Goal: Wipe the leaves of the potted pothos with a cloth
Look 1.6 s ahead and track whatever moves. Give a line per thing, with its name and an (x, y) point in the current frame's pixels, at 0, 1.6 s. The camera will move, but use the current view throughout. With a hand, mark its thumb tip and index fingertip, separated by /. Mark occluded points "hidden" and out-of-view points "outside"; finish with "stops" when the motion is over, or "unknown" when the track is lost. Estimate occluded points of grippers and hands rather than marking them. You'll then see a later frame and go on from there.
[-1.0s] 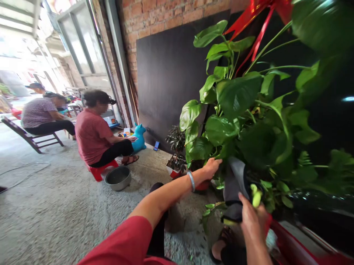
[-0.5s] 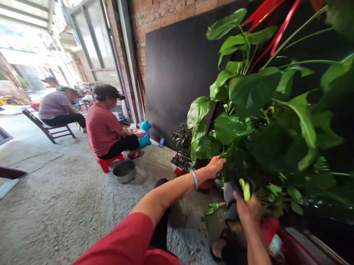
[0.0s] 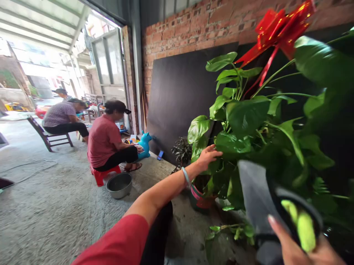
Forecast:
gray and yellow-green cloth: (274, 206) (211, 157)
left hand: (221, 155)/(217, 148) (196, 159)/(195, 159)
right hand: (274, 199)/(286, 204) (215, 163)/(218, 162)

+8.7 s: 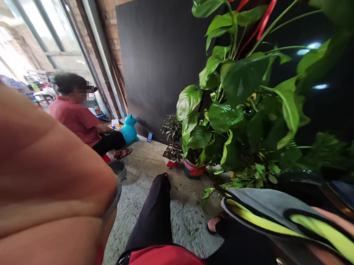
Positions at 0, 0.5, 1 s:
gray and yellow-green cloth: hidden (338, 231) (286, 227)

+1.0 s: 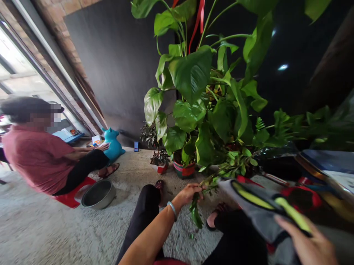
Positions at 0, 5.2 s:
gray and yellow-green cloth: (265, 210) (205, 153)
left hand: (204, 189)/(204, 189) (183, 150)/(182, 148)
right hand: (272, 208)/(279, 207) (203, 156)/(209, 154)

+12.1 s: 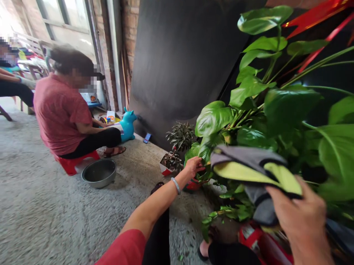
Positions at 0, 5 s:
gray and yellow-green cloth: (256, 175) (204, 184)
left hand: (203, 158)/(199, 159) (187, 165)/(186, 164)
right hand: (259, 179)/(266, 173) (205, 178)/(211, 181)

